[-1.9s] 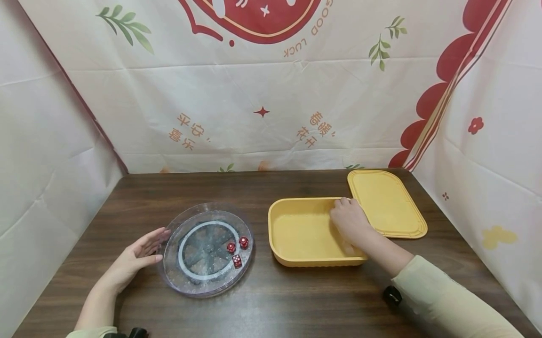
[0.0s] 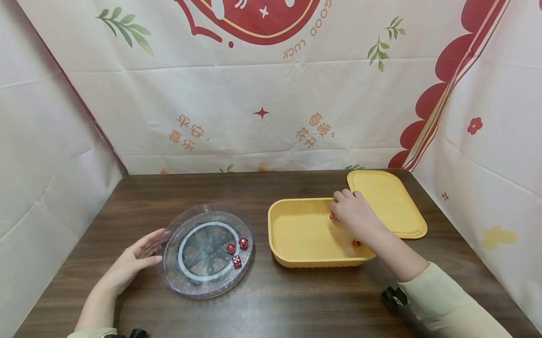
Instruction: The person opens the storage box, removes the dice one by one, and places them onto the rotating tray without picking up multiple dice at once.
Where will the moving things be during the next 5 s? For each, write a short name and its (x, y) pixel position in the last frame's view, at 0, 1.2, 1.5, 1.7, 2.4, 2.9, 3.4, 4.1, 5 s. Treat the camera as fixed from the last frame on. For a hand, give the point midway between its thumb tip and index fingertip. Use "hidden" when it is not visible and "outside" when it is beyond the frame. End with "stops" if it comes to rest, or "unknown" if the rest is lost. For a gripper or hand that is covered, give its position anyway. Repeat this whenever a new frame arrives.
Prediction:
red die with white pips: (333, 216) (322, 213) (316, 211) (311, 212) (292, 214) (279, 217) (264, 223) (246, 226) (231, 229)
right hand: (343, 215) (330, 214) (324, 213) (319, 214) (302, 215) (287, 219) (272, 224) (256, 227) (238, 232)

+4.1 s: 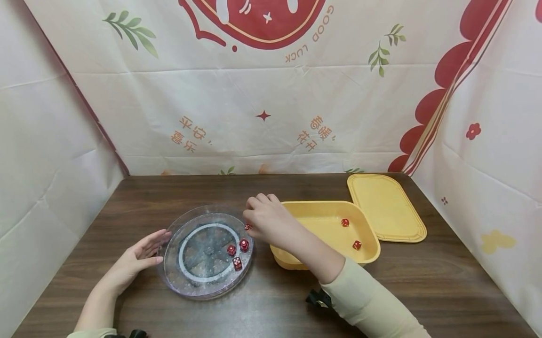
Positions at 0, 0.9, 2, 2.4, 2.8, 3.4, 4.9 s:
red die with white pips: (247, 227) (232, 230) (234, 224) stops
right hand: (257, 228) (239, 233) (241, 233) (248, 231) (260, 230) (277, 228) (319, 226)

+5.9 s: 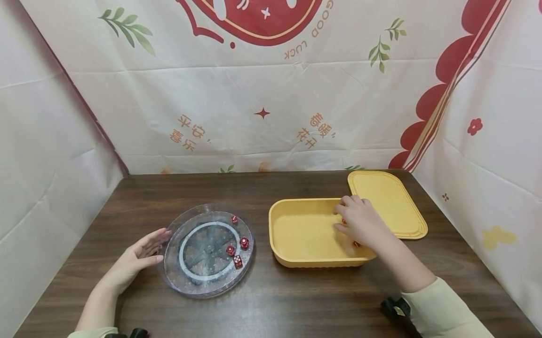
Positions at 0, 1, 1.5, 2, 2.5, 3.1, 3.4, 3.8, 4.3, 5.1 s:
red die with white pips: hidden hidden hidden hidden hidden hidden hidden hidden (341, 220) (330, 217)
right hand: (342, 220) (350, 219) (351, 217) (352, 218) (354, 219) (355, 220) (356, 221) (353, 216) (350, 220) (339, 217)

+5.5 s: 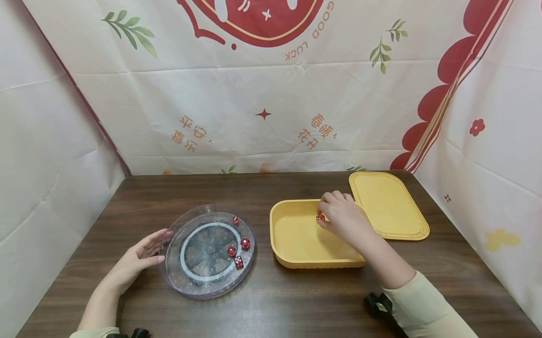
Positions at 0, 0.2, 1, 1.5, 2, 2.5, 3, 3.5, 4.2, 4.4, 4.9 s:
red die with white pips: (321, 217) (313, 217) (284, 217) (260, 223) (241, 227) (231, 229) (228, 234) hidden hidden hidden (233, 244)
right hand: (328, 218) (321, 218) (291, 219) (268, 225) (250, 228) (237, 232) (236, 236) (233, 235) (235, 235) (237, 236) (248, 234)

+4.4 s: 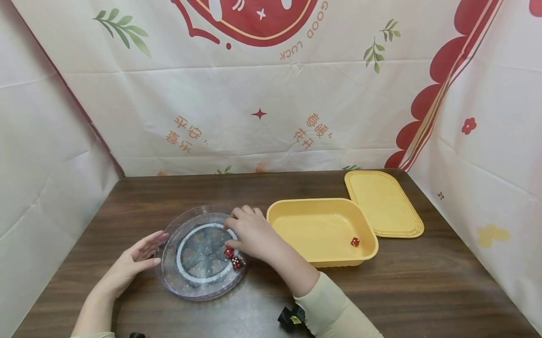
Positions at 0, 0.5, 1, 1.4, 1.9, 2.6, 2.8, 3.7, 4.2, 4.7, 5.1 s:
right hand: (234, 236) (244, 234) (254, 234) (269, 235) (287, 234) (311, 232) (317, 232) (341, 231) (350, 233) (357, 235) (361, 241)

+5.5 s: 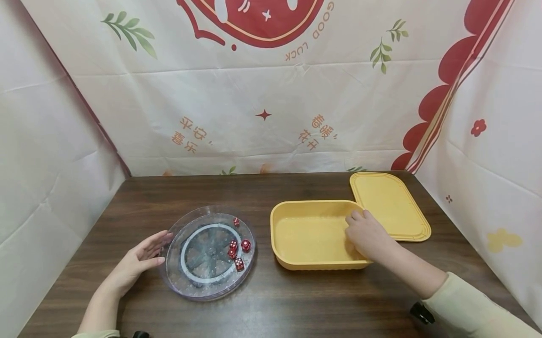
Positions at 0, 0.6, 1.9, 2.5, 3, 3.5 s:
red die with white pips: hidden hidden (328, 227) (300, 227) (272, 227) hidden
right hand: (365, 242) (365, 236) (337, 228) (308, 228) (280, 230) unknown

